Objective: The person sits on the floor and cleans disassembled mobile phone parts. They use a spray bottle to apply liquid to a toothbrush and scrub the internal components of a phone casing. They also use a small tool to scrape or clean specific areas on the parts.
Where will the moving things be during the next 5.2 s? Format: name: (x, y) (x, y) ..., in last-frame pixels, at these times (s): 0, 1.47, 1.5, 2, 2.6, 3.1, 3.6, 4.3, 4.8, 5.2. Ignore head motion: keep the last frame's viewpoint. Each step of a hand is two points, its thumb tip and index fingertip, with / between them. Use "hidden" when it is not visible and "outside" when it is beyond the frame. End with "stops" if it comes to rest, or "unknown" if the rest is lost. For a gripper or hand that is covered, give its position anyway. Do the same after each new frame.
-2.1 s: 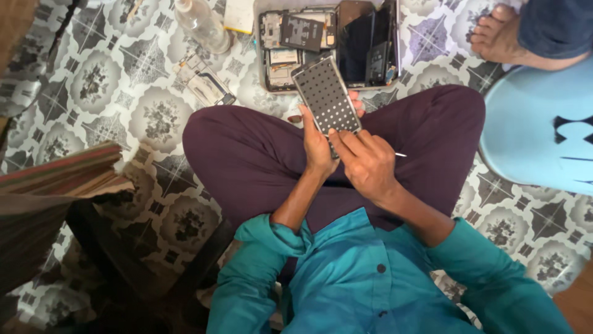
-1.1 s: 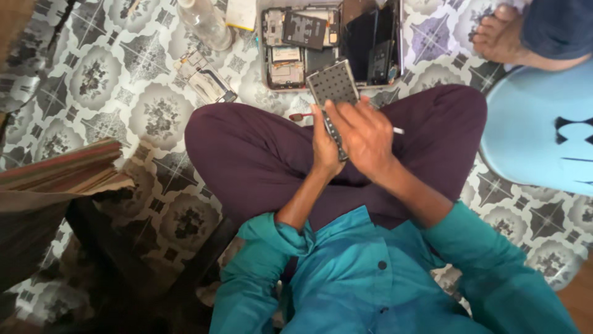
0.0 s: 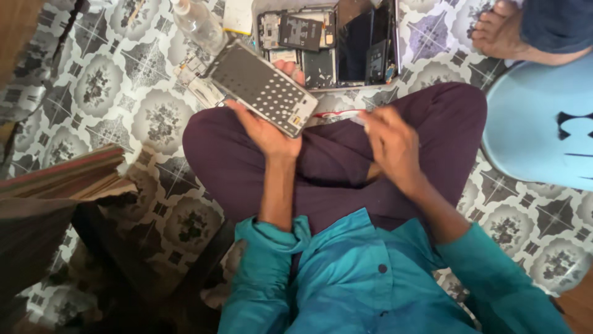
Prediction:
perforated phone frame: (262, 88) (188, 81) (187, 81) (163, 91) (305, 104) (331, 118) (346, 111) (337, 118) (342, 120) (329, 113)
pink toothbrush: (339, 112) (325, 116) (325, 117) (317, 115) (375, 105) (362, 144) (392, 133) (356, 120) (353, 109) (343, 150)
left hand: (228, 103)/(260, 63) (152, 105)/(177, 52) (152, 106)/(175, 52) (129, 121)/(144, 63) (271, 103)/(317, 82) (302, 111)/(348, 102) (357, 123)/(340, 91) (311, 110)/(348, 102) (316, 115)/(353, 112) (298, 112)/(346, 102)
right hand: (372, 126)/(362, 116) (319, 121)/(317, 117) (319, 123)/(318, 119) (312, 114)/(315, 114) (369, 132)/(366, 104) (372, 166)/(367, 142) (394, 147)/(388, 134) (374, 144)/(366, 125) (371, 133)/(363, 123) (364, 171)/(353, 154)

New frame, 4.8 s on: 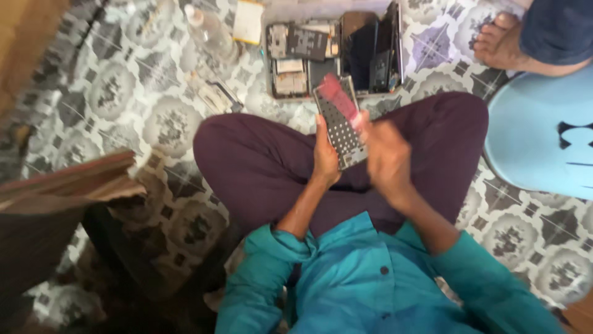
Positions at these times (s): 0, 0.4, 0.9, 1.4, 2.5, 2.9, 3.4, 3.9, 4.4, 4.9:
perforated phone frame: (341, 123) (328, 116) (318, 113) (303, 110) (304, 113) (320, 119) (336, 125) (338, 121) stops
pink toothbrush: (350, 111) (341, 151) (338, 159) (372, 149) (370, 152) (349, 118) (360, 98) (349, 120) (356, 107) (358, 105)
left hand: (316, 118)/(352, 116) (299, 116)/(345, 106) (290, 112)/(334, 97) (276, 123)/(312, 97) (273, 125)/(311, 97) (288, 120)/(325, 100) (307, 118)/(352, 108) (311, 116)/(359, 109) (313, 116)/(356, 111) (309, 119)/(351, 112)
right hand: (369, 135)/(360, 125) (362, 172)/(351, 155) (356, 179)/(347, 162) (385, 168)/(376, 161) (383, 174)/(377, 168) (368, 140)/(361, 123) (381, 123)/(372, 101) (365, 143)/(356, 125) (365, 139)/(357, 128) (367, 138)/(358, 125)

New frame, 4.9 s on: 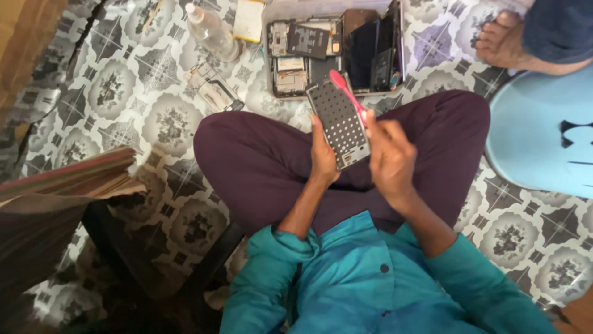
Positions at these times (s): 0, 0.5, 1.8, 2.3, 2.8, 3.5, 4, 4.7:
perforated phone frame: (339, 122) (337, 124) (335, 122) (326, 120) (321, 117) (308, 112) stops
pink toothbrush: (358, 107) (365, 110) (371, 101) (366, 129) (356, 122) (354, 173) (349, 164) (350, 175)
left hand: (309, 121)/(351, 114) (308, 124)/(347, 116) (304, 121)/(351, 115) (297, 114)/(346, 106) (291, 114)/(338, 102) (279, 119)/(323, 96) (277, 117)/(317, 92) (274, 121)/(311, 94)
right hand: (368, 139)/(358, 126) (375, 144)/(366, 131) (389, 128)/(380, 110) (388, 151)/(378, 132) (376, 148)/(367, 127) (377, 182)/(367, 168) (373, 173)/(361, 159) (374, 185)/(364, 175)

